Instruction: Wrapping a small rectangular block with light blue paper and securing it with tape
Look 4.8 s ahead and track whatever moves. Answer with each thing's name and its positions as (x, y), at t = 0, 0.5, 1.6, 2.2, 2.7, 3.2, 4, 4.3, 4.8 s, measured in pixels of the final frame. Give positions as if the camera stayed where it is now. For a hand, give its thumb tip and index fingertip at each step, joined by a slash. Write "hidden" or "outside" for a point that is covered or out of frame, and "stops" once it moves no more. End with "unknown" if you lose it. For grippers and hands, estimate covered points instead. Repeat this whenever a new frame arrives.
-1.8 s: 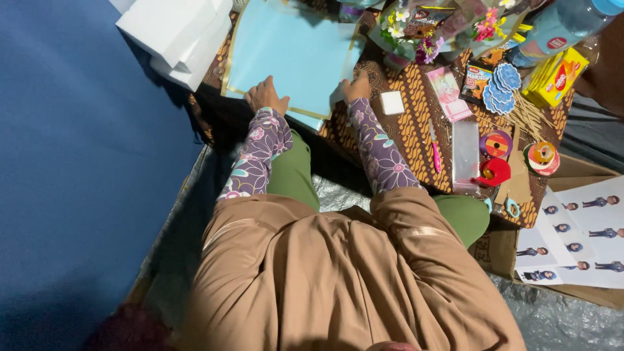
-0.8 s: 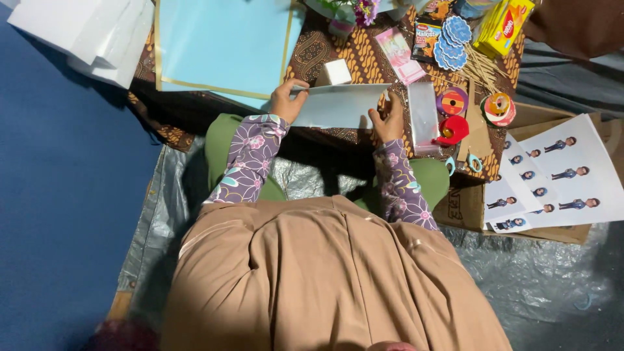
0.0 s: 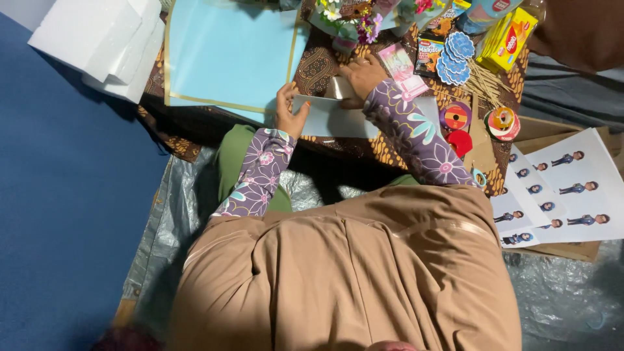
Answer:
small light blue paper sheet: (333, 118) (352, 117) (371, 141) (363, 114) (351, 137) (352, 129) (351, 137) (350, 146) (348, 149)
white foam block with cardboard sides: (340, 90) (374, 94) (375, 128) (338, 89) (339, 120) (338, 110) (352, 125) (350, 136) (346, 140)
left hand: (306, 103)/(292, 84) (355, 144)/(348, 123) (369, 156)/(351, 106) (324, 128)/(319, 111) (347, 156)/(338, 103) (346, 138)/(331, 95) (324, 125)/(325, 107) (346, 120)/(359, 120) (345, 123)/(352, 121)
right hand: (337, 109)/(336, 71) (372, 116)/(372, 72) (380, 147)/(370, 95) (418, 109)/(398, 86) (377, 118)/(382, 128) (393, 133)/(413, 112) (331, 166)/(374, 133) (332, 167)/(369, 140) (332, 167)/(366, 140)

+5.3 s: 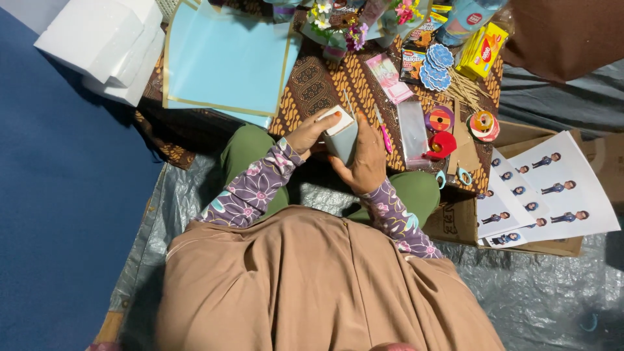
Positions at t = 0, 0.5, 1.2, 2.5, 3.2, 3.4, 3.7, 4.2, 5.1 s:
small light blue paper sheet: (342, 140) (342, 148) (345, 156) (347, 144) (353, 160) (354, 162) (356, 160) (355, 162) (367, 149)
white foam block with cardboard sides: (339, 133) (339, 141) (342, 147) (358, 133) (365, 136) (367, 139) (369, 139) (360, 143) (362, 135)
left hand: (345, 117)/(347, 114) (343, 128)/(342, 125) (338, 139)/(344, 142) (347, 156)/(340, 121) (351, 142)/(345, 139) (353, 146)/(347, 142) (339, 155)/(322, 112) (336, 157)/(326, 163) (356, 156)/(350, 134)
right hand: (331, 157)/(362, 118) (326, 157)/(355, 125) (330, 162)/(359, 127) (346, 150)/(381, 114) (363, 150)/(372, 116) (370, 152)/(366, 124) (380, 142)/(370, 127) (377, 140)/(364, 134) (397, 138)/(379, 130)

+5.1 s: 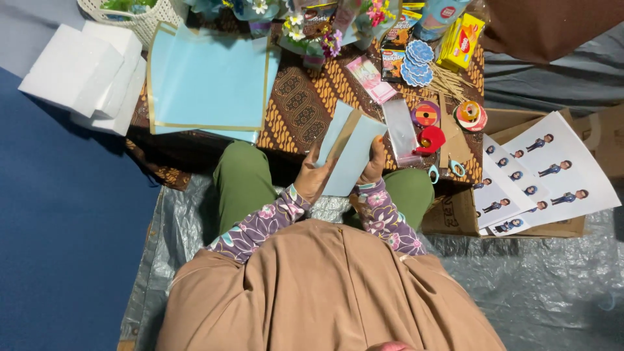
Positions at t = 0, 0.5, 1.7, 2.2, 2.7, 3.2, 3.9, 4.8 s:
white foam block with cardboard sides: (346, 139) (351, 140) (356, 149) (355, 151) (353, 147) (352, 147) (358, 146) (365, 144)
left hand: (343, 160)/(334, 139) (345, 164)/(332, 142) (350, 184)/(334, 139) (331, 157)/(335, 145) (338, 162)/(337, 140) (346, 172)/(339, 137) (361, 174)/(341, 145) (360, 153)/(347, 146)
right hand: (380, 138)/(362, 132) (377, 141)/(382, 116) (348, 158)/(371, 143) (343, 163)/(366, 151) (342, 153)/(367, 144) (361, 180)/(382, 125) (374, 190)/(393, 120) (371, 174)/(395, 123)

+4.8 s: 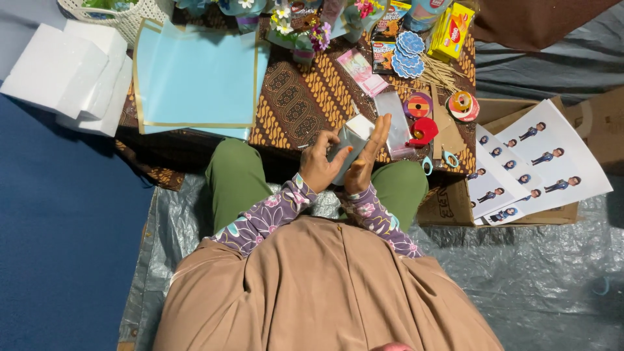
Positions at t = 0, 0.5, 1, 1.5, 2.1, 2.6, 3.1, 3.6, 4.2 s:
small light blue paper sheet: (349, 150) (351, 148) (355, 147) (352, 144) (345, 133) (343, 131) (324, 128) (324, 128) (316, 125)
white foam block with cardboard sides: (355, 138) (358, 138) (360, 137) (359, 136) (349, 129) (347, 129) (326, 128) (326, 128) (318, 125)
left hand: (350, 148)/(337, 141) (347, 146)/(336, 143) (346, 145)/(341, 143) (348, 155)/(344, 128) (345, 124)/(350, 120) (344, 144)/(352, 120) (328, 141)/(339, 121) (330, 143)/(340, 118) (327, 153)/(333, 133)
right hand: (362, 168)/(384, 115) (357, 148)/(384, 119) (348, 139)/(386, 120) (351, 137)/(382, 120) (351, 120)/(368, 116) (352, 119)/(367, 118) (354, 128)/(351, 118) (337, 131)/(339, 125) (337, 128)/(338, 123)

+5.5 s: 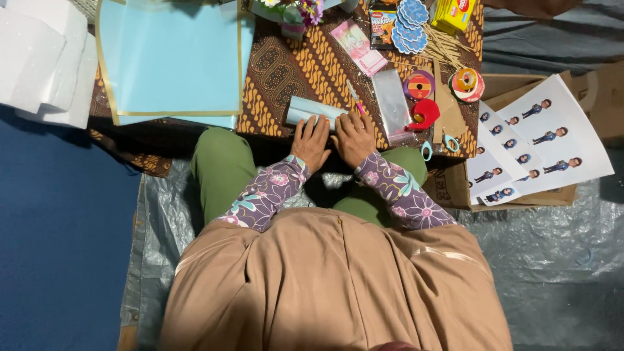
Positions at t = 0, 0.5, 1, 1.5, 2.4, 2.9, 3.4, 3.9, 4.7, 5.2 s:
small light blue paper sheet: (317, 114) (320, 114) (321, 116) (322, 120) (327, 130) (336, 128) (341, 130) (329, 129) (326, 117) (320, 120)
white foam block with cardboard sides: (319, 114) (322, 114) (323, 116) (324, 120) (331, 122) (337, 118) (343, 124) (327, 118) (326, 112) (321, 115)
left hand: (329, 151)/(329, 123) (324, 128)/(328, 113) (328, 128)/(327, 116) (327, 114)/(322, 113) (331, 141)/(325, 103) (347, 145)/(335, 101) (347, 145)/(337, 106) (340, 126)/(325, 94) (343, 116)/(314, 99) (329, 106)/(308, 100)
right hand: (331, 132)/(336, 119) (339, 127)/(337, 122) (349, 131)/(351, 131) (337, 119)/(345, 123) (341, 129)/(353, 107) (358, 134)/(358, 127) (345, 151)/(362, 125) (347, 124)/(351, 105) (322, 126)/(339, 105) (326, 123)/(339, 107)

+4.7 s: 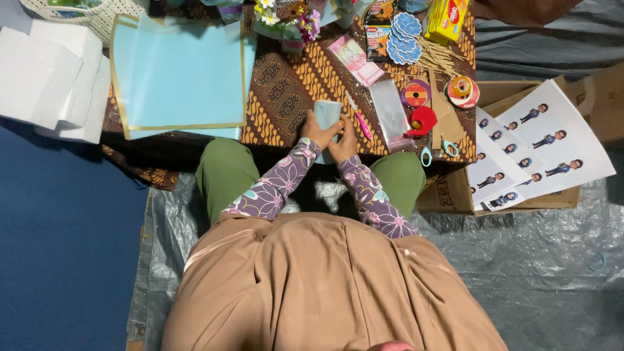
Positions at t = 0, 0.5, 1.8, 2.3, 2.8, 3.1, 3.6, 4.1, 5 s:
left hand: (343, 125)/(314, 109) (329, 116)/(310, 111) (328, 133)/(323, 110) (326, 134)/(327, 112) (324, 134)/(318, 111) (324, 135)/(321, 118) (325, 134)/(321, 120) stops
right hand: (323, 135)/(339, 114) (327, 132)/(339, 117) (331, 130)/(325, 123) (330, 128)/(323, 120) (329, 130)/(324, 123) (328, 130)/(325, 122) (329, 130)/(326, 123) (332, 131)/(328, 126) (332, 135)/(334, 122)

